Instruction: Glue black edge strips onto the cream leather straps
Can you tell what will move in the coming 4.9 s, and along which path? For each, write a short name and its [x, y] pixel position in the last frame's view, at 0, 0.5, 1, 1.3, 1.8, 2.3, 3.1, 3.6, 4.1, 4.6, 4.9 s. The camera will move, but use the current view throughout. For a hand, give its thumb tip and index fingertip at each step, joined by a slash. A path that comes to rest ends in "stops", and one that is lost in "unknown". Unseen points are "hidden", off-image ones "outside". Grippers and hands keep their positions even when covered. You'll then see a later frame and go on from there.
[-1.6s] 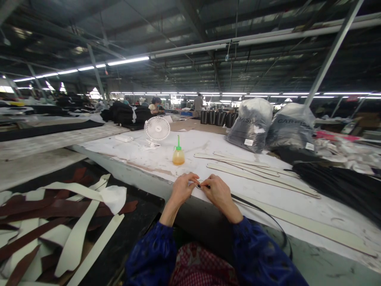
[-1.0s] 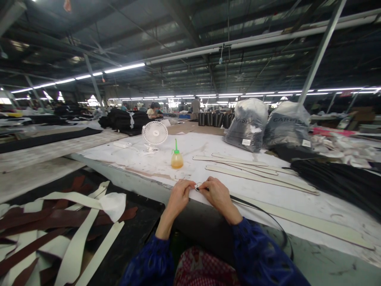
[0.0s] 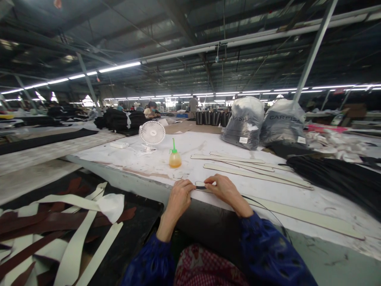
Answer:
black edge strip: [257, 203] [259, 207] [259, 206] [259, 205] [268, 205] [259, 205] [258, 205] [256, 204] [256, 204] [254, 203] [256, 205]
left hand: [189, 188]/[198, 189] [189, 188]/[197, 188] [183, 184]/[191, 184] [195, 187]/[204, 184] [199, 193]/[218, 189] [199, 194]/[220, 193] [235, 197]/[245, 195] [234, 197]/[250, 202] [241, 196]/[250, 198] [274, 209]/[290, 211] [273, 209]/[295, 214]
right hand: [207, 185]/[204, 183] [223, 191]/[216, 191] [223, 192]/[216, 192] [223, 192]/[216, 192] [250, 197]/[242, 196] [251, 199]/[242, 199] [256, 200]/[243, 199] [296, 214]/[283, 210] [296, 214]/[282, 212] [326, 217]/[310, 212] [366, 231]/[351, 229]

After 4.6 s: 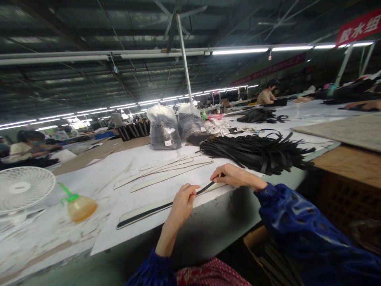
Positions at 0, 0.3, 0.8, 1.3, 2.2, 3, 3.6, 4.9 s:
black edge strip: [179, 200] [182, 201] [179, 202] [179, 201] [179, 203] [187, 198] [177, 202] hidden
left hand: [193, 195]/[202, 189] [193, 195]/[205, 189] [191, 198]/[206, 191] [190, 198]/[206, 191] [192, 196]/[205, 191] [196, 200]/[208, 191] [197, 198]/[206, 192] [233, 218]/[244, 209]
right hand: [215, 181]/[210, 182] [231, 176]/[228, 179] [231, 177]/[227, 177] stops

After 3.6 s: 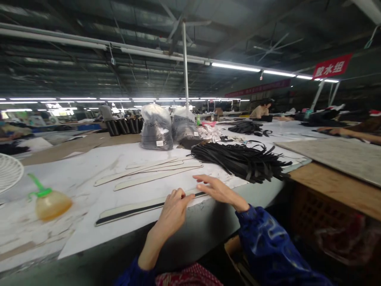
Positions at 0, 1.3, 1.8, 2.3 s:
left hand: [185, 201]/[194, 195] [218, 222]/[228, 214] [105, 191]/[113, 184] [116, 187]/[123, 180]

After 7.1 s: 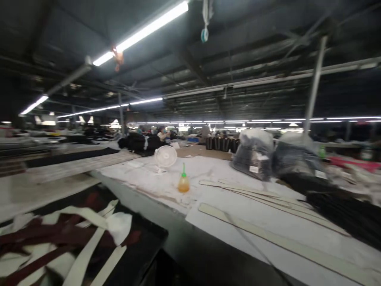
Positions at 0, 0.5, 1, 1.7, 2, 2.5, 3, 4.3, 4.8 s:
cream leather strap: [274, 238] [274, 238] [274, 238] [249, 228] [252, 234] [268, 242] [263, 239] stops
black edge strip: hidden hidden hidden [368, 254] [364, 263] [254, 241] [244, 245] [248, 246] [248, 247]

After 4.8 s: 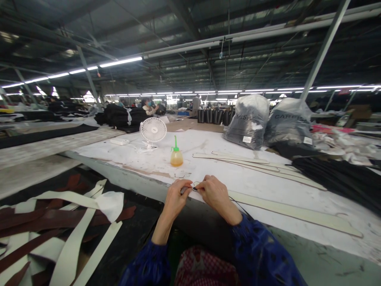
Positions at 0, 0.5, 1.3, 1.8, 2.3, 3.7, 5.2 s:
black edge strip: [245, 211] [245, 210] [259, 212] [258, 210] [262, 210] [259, 203] [260, 204]
left hand: [189, 188]/[193, 183] [188, 189]/[196, 191] [186, 191]/[195, 191] [185, 187]/[191, 187] [203, 190]/[206, 192] [216, 193]/[228, 197] [250, 201]/[264, 206]
right hand: [199, 187]/[195, 190] [200, 186]/[195, 189] [224, 194]/[217, 193] [225, 194]/[217, 194] [225, 193]/[216, 194] [267, 203]/[257, 201] [309, 215]/[293, 211]

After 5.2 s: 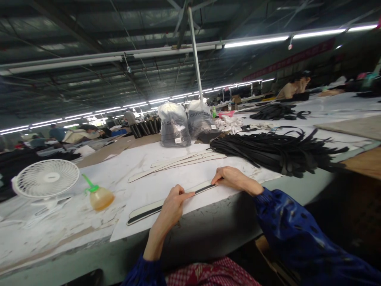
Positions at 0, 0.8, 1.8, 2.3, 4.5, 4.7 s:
black edge strip: [192, 194] [186, 197] [184, 198] [184, 197] hidden hidden
left hand: [183, 197]/[195, 194] [208, 185]/[216, 179] [208, 188]/[220, 183] [209, 188]/[220, 183] [125, 189]/[128, 184] [132, 190]/[133, 184]
right hand: [218, 182]/[212, 184] [228, 175]/[223, 176] [237, 175]/[233, 174] [238, 162]/[236, 163] [266, 195]/[259, 193] [226, 168]/[222, 166]

